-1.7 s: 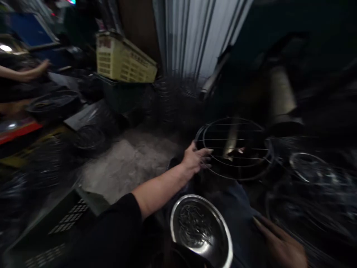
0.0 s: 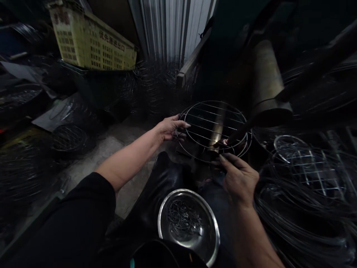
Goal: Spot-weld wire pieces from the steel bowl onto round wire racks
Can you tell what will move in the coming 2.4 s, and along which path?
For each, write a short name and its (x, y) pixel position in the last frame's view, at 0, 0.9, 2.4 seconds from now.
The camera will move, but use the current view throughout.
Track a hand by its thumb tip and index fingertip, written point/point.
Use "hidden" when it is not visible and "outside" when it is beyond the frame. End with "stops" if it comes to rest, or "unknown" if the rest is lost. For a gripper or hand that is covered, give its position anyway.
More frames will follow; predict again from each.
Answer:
right hand: (219, 154)/(223, 154) (222, 151)/(225, 150) (189, 208)/(185, 209)

